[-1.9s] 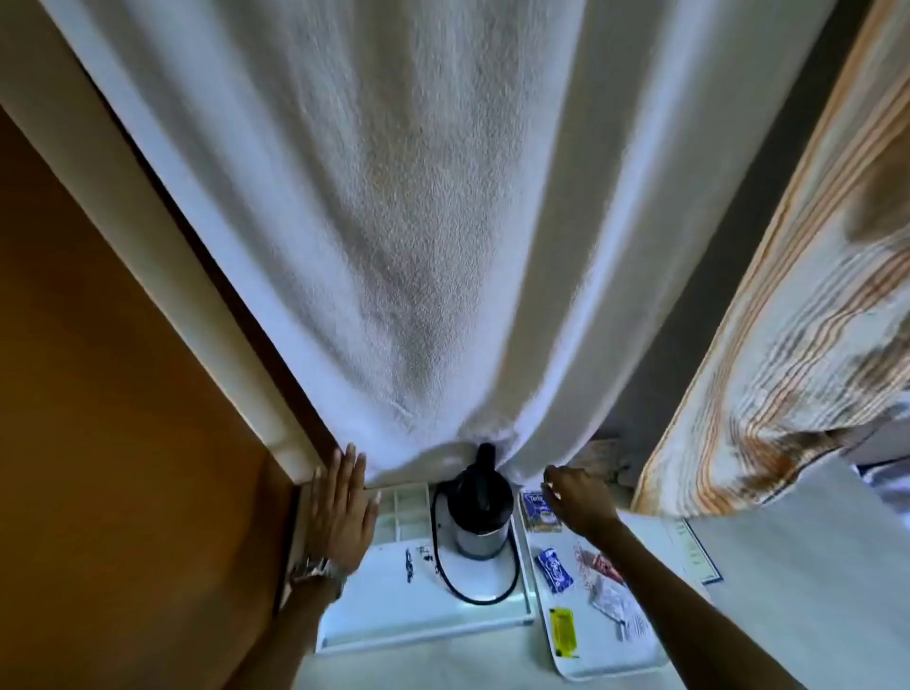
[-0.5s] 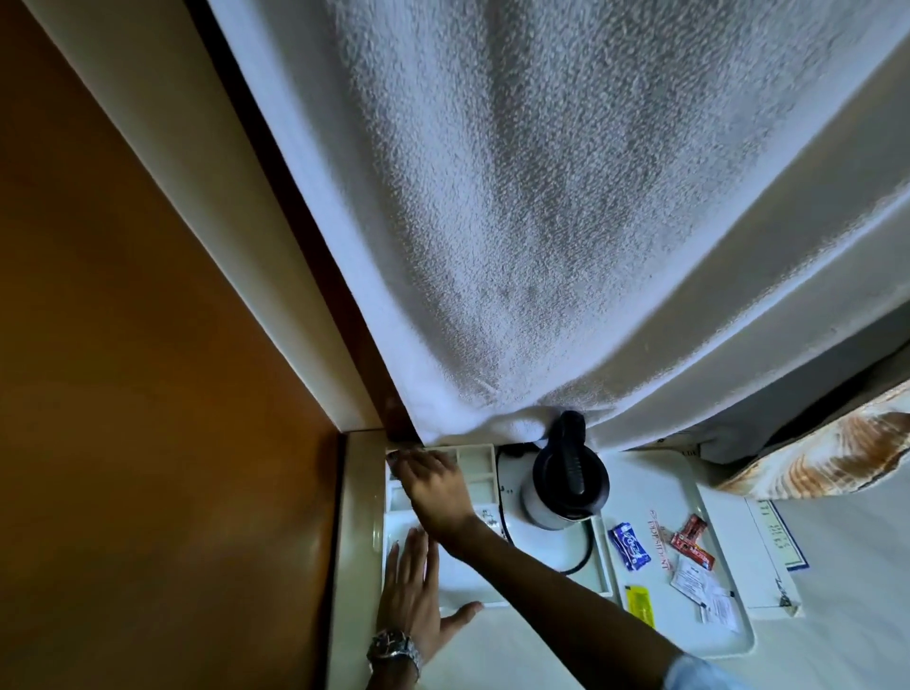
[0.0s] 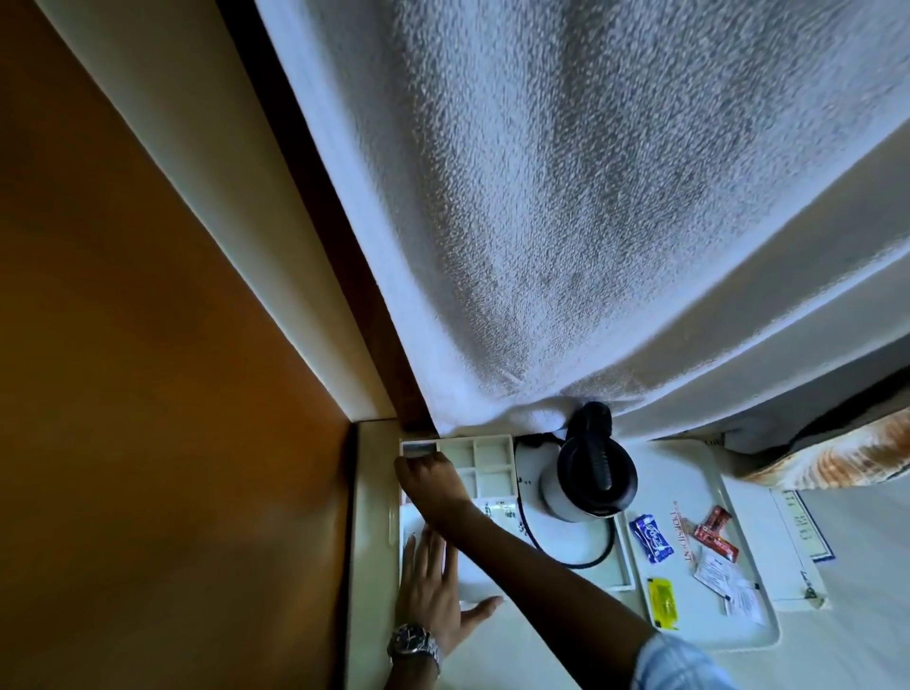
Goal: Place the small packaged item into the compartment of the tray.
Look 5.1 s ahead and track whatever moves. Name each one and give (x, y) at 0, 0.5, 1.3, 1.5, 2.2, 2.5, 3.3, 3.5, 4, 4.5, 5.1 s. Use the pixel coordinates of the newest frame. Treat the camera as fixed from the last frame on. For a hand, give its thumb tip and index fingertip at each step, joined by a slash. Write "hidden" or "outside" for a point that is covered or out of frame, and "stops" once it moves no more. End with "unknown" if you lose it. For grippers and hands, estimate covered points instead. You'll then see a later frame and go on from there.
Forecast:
blue Oreo packet: (651, 538) (651, 538) (648, 537) (534, 566) (456, 471) (464, 457) stops
yellow tea sachet: (663, 602) (663, 602) (663, 602) (663, 602) (663, 602) (663, 602) (648, 600) (519, 542) (493, 460) stops
red coffee sachets: (715, 534) (715, 534) (715, 534) (715, 534) (715, 534) (715, 534) (715, 534) (715, 534) (715, 534) (722, 524) (695, 525)

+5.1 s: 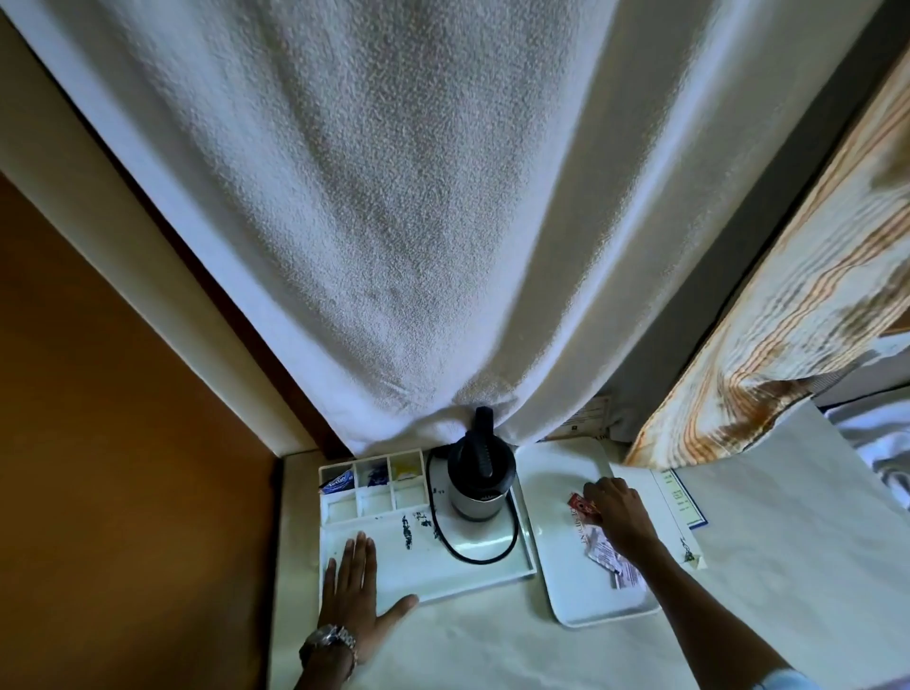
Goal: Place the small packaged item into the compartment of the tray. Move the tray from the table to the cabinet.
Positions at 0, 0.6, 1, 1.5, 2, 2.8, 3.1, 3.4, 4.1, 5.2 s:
blue and gold snack packet: (337, 481) (337, 481) (337, 481) (337, 481) (337, 481) (337, 481) (337, 481) (337, 481) (337, 481) (311, 595)
blue Oreo packet: (377, 474) (377, 474) (377, 474) (377, 474) (377, 474) (377, 474) (377, 474) (377, 474) (377, 474) (356, 585)
yellow tea sachet: (407, 468) (407, 468) (407, 468) (407, 468) (407, 468) (407, 468) (407, 468) (407, 468) (407, 468) (389, 582)
red coffee sachets: (582, 506) (509, 547) (373, 506) (377, 518) (377, 518) (377, 518) (377, 518) (377, 518) (377, 518) (344, 657)
white sugar sachets: (610, 556) (610, 556) (610, 556) (610, 556) (603, 548) (604, 562) (597, 570) (585, 565) hidden hidden
white compartment tray: (422, 526) (422, 526) (422, 526) (422, 526) (422, 526) (422, 526) (422, 526) (422, 526) (422, 526) (415, 652)
steel kettle with black lid: (481, 471) (481, 471) (481, 471) (481, 471) (481, 471) (481, 471) (481, 471) (481, 471) (481, 471) (484, 582)
left hand: (414, 593)/(361, 537) (414, 592)/(364, 535) (415, 593)/(365, 539) (408, 590)/(354, 537) (413, 591)/(360, 540) (414, 593)/(365, 540) (414, 592)/(363, 539) (417, 596)/(367, 541) (410, 655)/(363, 611) outside/(278, 667)
right hand: (585, 510)/(587, 492) (506, 574)/(511, 567) (371, 521)/(374, 518) (539, 556)/(525, 545) (636, 581)/(603, 535) (609, 585)/(605, 531) (635, 627)/(617, 581) (609, 617)/(604, 590) (428, 595)/(414, 576) (412, 657)/(391, 599)

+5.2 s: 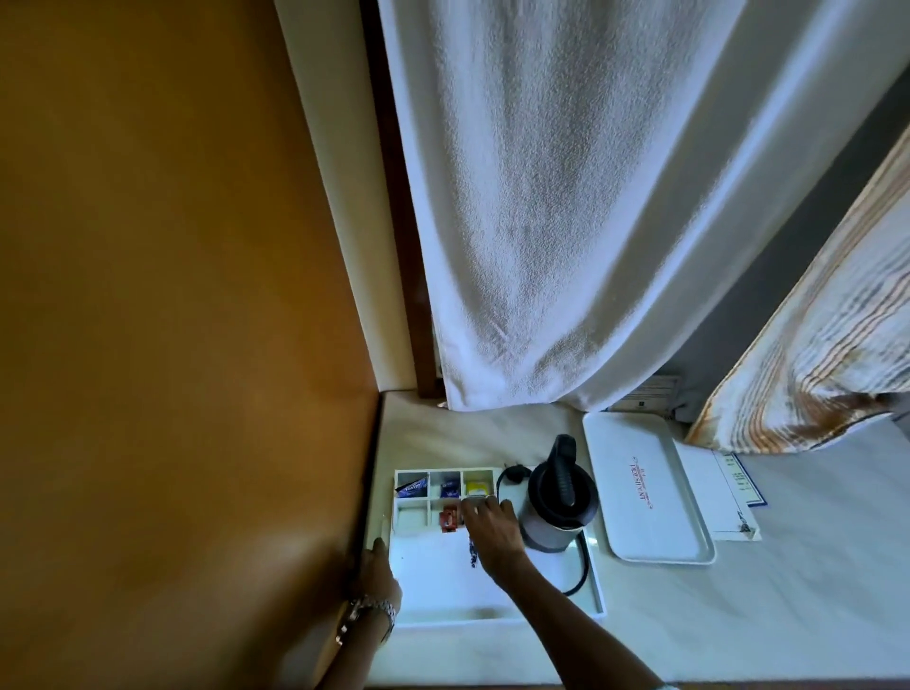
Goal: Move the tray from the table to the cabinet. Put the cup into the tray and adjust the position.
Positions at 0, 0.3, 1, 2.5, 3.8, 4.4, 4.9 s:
blue and gold snack packet: (412, 487) (404, 553) outside outside outside stops
blue Oreo packet: (449, 487) (446, 543) outside outside outside stops
yellow tea sachet: (478, 487) (475, 531) outside outside outside stops
red coffee sachets: (449, 518) (450, 575) outside outside outside stops
white sugar sachets: hidden (478, 552) outside outside outside stops
white compartment tray: (493, 549) (498, 610) outside outside outside stops
steel kettle with black lid: (559, 501) (562, 538) outside outside outside stops
left hand: (380, 575)/(378, 542) (387, 642)/(374, 605) outside outside outside outside outside
right hand: (492, 549)/(477, 502) (551, 671)/(534, 636) outside outside outside outside outside

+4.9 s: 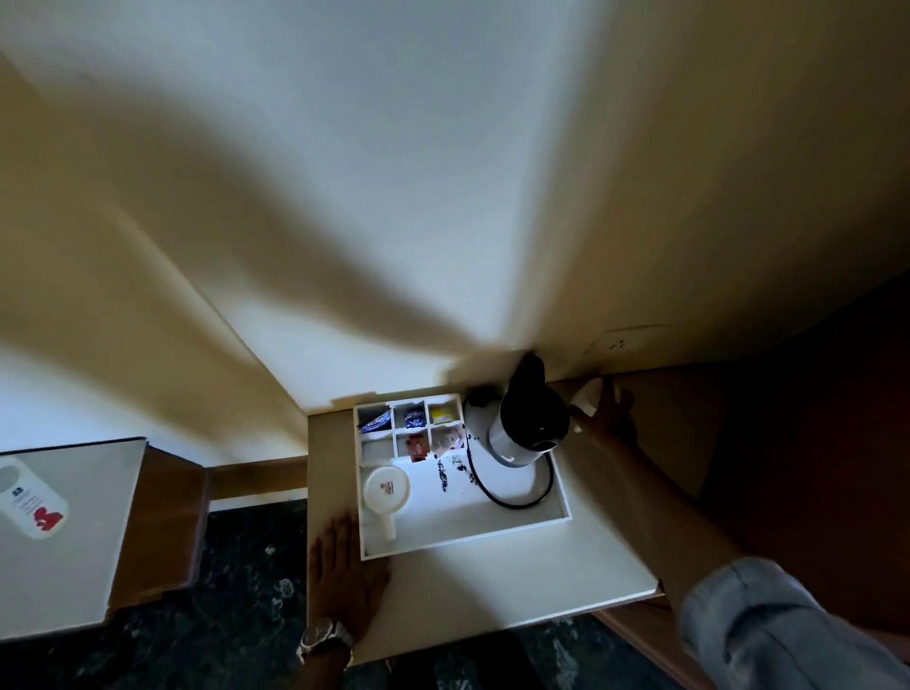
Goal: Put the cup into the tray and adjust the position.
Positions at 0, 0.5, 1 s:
white cup: (589, 400) (554, 500) (444, 487)
left hand: (386, 549)/(358, 511) (386, 558)/(354, 507) (379, 560)/(325, 502)
right hand: (572, 408)/(606, 380) (534, 534)/(562, 485) (431, 520)/(454, 458)

